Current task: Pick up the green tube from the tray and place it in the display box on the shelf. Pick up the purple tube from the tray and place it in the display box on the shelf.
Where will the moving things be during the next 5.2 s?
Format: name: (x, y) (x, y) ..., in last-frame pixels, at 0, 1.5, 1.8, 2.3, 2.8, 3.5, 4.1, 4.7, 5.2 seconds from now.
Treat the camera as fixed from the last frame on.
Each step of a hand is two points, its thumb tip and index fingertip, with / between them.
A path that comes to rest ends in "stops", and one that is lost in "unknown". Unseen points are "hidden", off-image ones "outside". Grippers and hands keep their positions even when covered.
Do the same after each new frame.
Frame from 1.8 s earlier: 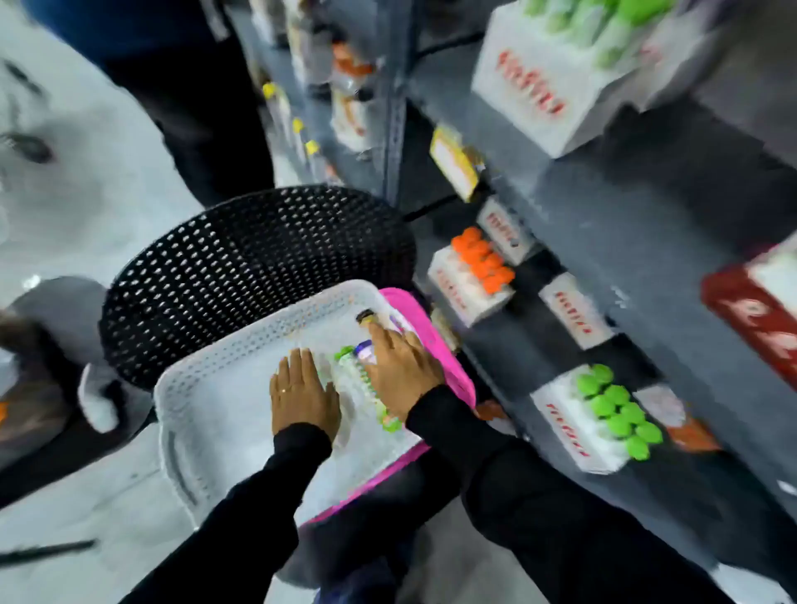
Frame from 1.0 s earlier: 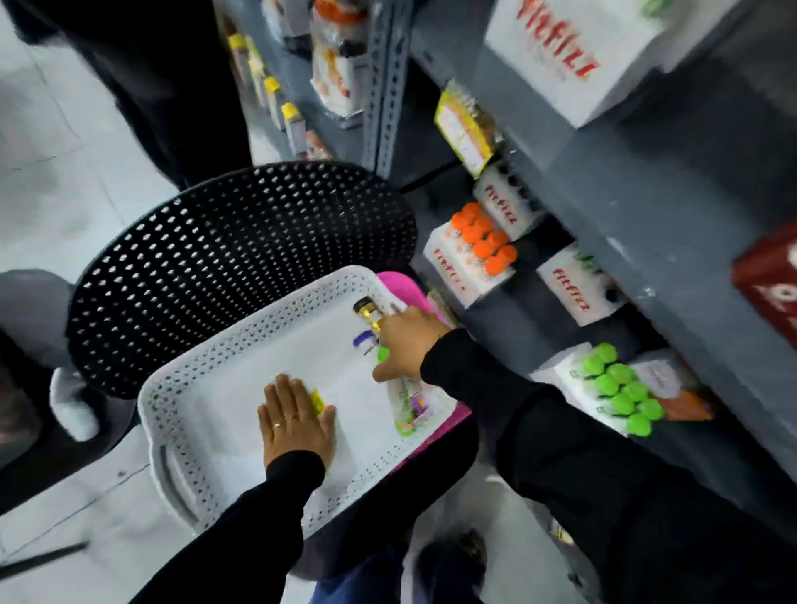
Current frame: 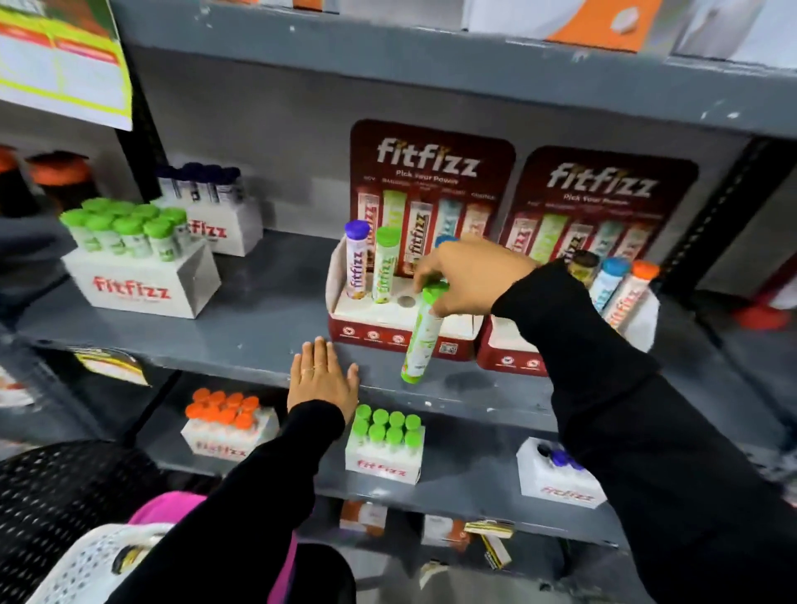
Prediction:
green-capped tube: (423, 334) (542, 283) stops
purple-capped tube: (137, 594) (137, 594) (137, 594) (137, 594) (137, 594) (179, 585) (269, 403) (376, 330) (416, 327)
left hand: (351, 363)/(324, 338) (353, 359)/(328, 336) (353, 362)/(328, 338) (345, 380)/(326, 366) outside outside (237, 422)/(204, 410) (330, 360)/(302, 339) (329, 361)/(305, 338)
right hand: (431, 302)/(412, 286) (558, 252)/(546, 230) (551, 267)/(540, 249) (385, 300)/(363, 289) (151, 561)/(136, 557) (156, 556)/(143, 543) (258, 377)/(273, 354) (367, 285)/(373, 292) (424, 293)/(405, 283)

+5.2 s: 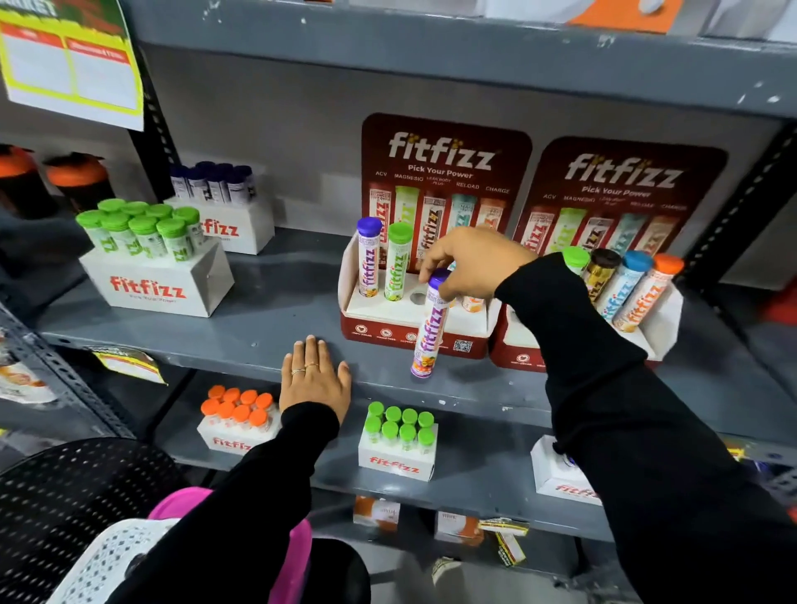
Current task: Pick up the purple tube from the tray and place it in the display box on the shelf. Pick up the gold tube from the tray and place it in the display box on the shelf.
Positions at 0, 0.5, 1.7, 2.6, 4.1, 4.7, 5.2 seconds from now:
purple-capped tube: (431, 326) (523, 273) (530, 286) hidden (538, 259) stops
gold tube with black cap: hidden hidden hidden (166, 585) (375, 342) (434, 318) (429, 271)
left hand: (341, 360)/(318, 337) (341, 359)/(317, 336) (341, 358)/(316, 336) outside (340, 362)/(309, 344) (350, 362)/(319, 341) (343, 360)/(317, 338)
right hand: (438, 291)/(418, 280) (538, 239)/(518, 212) (548, 248)/(517, 228) (140, 584)/(138, 573) (361, 305)/(378, 311) (429, 288)/(414, 272) (430, 236)/(421, 223)

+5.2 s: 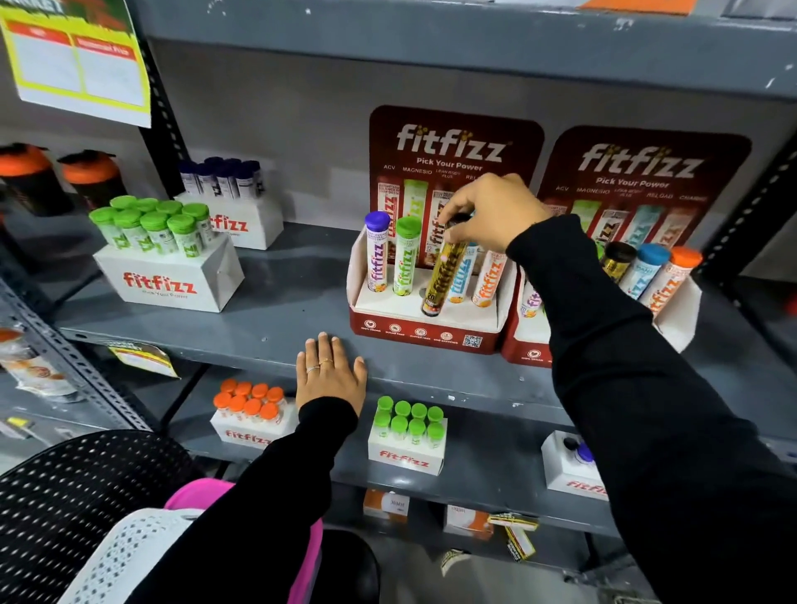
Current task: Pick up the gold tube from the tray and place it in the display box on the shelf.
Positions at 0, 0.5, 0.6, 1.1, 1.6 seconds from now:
right hand: (446, 232)/(437, 219) (440, 223)/(443, 206) (435, 222)/(439, 205) (438, 219)/(450, 208) (434, 242)/(446, 229)

